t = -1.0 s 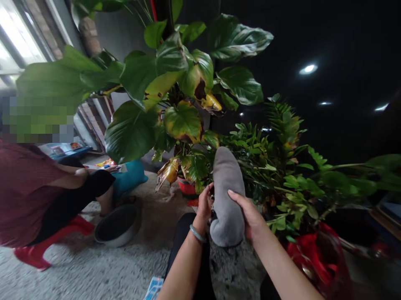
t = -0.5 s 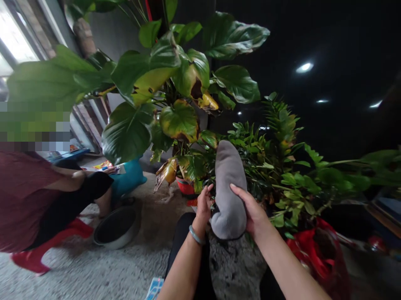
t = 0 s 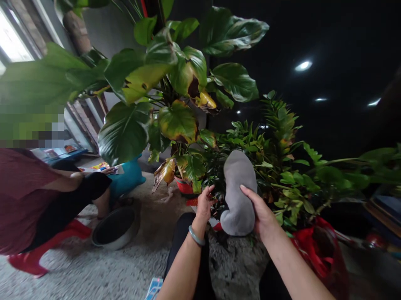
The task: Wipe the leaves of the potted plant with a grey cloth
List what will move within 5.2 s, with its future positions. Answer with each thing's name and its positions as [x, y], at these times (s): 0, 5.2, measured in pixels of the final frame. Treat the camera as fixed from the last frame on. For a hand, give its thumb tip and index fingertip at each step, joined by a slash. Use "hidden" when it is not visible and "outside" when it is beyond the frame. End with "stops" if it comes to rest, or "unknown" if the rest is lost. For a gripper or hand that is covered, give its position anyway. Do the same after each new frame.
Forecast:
grey cloth: [239, 194] [228, 195]
right hand: [237, 189]/[237, 191] [230, 190]/[229, 192]

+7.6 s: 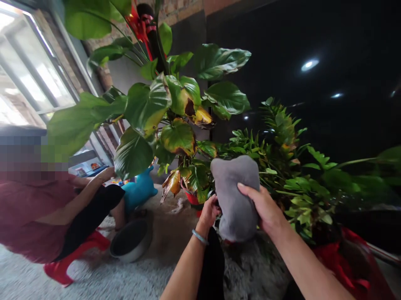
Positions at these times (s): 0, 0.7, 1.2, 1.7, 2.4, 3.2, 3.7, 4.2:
grey cloth: [236, 197] [223, 232] [237, 223] [238, 235] [255, 229] [254, 248] [251, 251] [244, 229]
left hand: [218, 192]/[223, 198] [225, 198]/[222, 202] [223, 196]/[223, 199] [224, 200]/[224, 198] [225, 205]/[227, 200] stops
right hand: [237, 185]/[235, 184] [220, 217]/[222, 220] [232, 202]/[234, 206] [234, 211]/[232, 215] [249, 210]/[248, 206] [251, 222]/[249, 212] [251, 230]/[247, 219] [241, 216]/[238, 204]

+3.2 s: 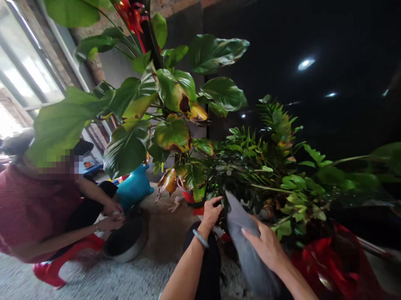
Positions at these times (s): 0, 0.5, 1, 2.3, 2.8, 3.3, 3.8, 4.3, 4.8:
grey cloth: [249, 246] [247, 249] [240, 227] [239, 233] [238, 232] [226, 235] [236, 211] [233, 209] [237, 220]
right hand: [247, 220]/[245, 210] [247, 228]/[243, 217] [237, 215]/[234, 203] [243, 217]/[241, 215] [236, 214]/[234, 213] [259, 190]/[267, 187] [252, 200]/[254, 208] [256, 203]/[257, 205] [256, 205]/[259, 204]

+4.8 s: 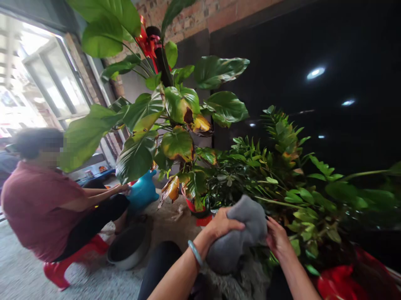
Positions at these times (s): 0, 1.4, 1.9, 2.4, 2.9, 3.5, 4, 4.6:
grey cloth: [237, 233] [234, 200] [236, 203] [240, 207] [235, 202] [233, 233] [229, 228] [240, 247]
left hand: [245, 222]/[242, 213] [239, 204]/[237, 194] [242, 206]/[240, 197] [246, 211]/[244, 200] [242, 209]/[240, 198] [240, 234]/[240, 221] [236, 228]/[236, 215] [244, 244]/[246, 230]

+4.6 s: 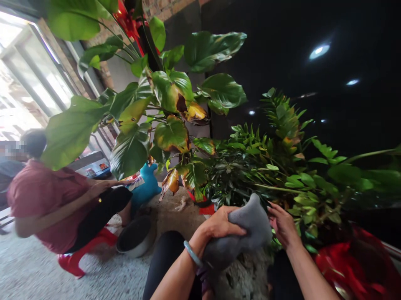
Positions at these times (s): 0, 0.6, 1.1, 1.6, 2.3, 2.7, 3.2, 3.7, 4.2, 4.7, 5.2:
grey cloth: [240, 233] [240, 206] [233, 210] [232, 232] [229, 197] [227, 201] [224, 210] [214, 208] [206, 217] [205, 225] [213, 225]
left hand: [245, 230]/[246, 217] [243, 209]/[243, 197] [239, 210]/[241, 196] [238, 225]/[240, 213] [234, 198]/[232, 188] [228, 199]/[227, 189] [227, 208]/[226, 197] [215, 204]/[214, 193] [206, 206]/[206, 197] [206, 213]/[207, 203] [213, 221]/[216, 209]

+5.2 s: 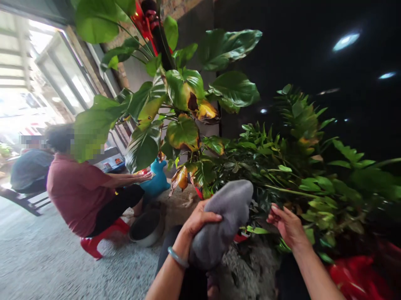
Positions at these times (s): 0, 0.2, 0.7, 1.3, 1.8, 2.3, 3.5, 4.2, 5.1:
grey cloth: [221, 223] [218, 197] [236, 234] [226, 230] [231, 200] [230, 201] [225, 238] [226, 211] [236, 197]
left hand: [222, 219]/[224, 208] [219, 193]/[218, 188] [240, 229]/[241, 220] [230, 224]/[234, 210] [233, 199]/[232, 190] [233, 198]/[232, 189] [229, 232]/[232, 221] [224, 206]/[226, 197] [238, 195]/[238, 185]
right hand: [270, 208]/[273, 207] [268, 206]/[270, 205] [250, 204]/[252, 213] [247, 206]/[248, 207] [249, 208]/[253, 208] [255, 207]/[258, 207] [257, 209]/[261, 207] [258, 210]/[262, 207] [274, 202]/[278, 205]

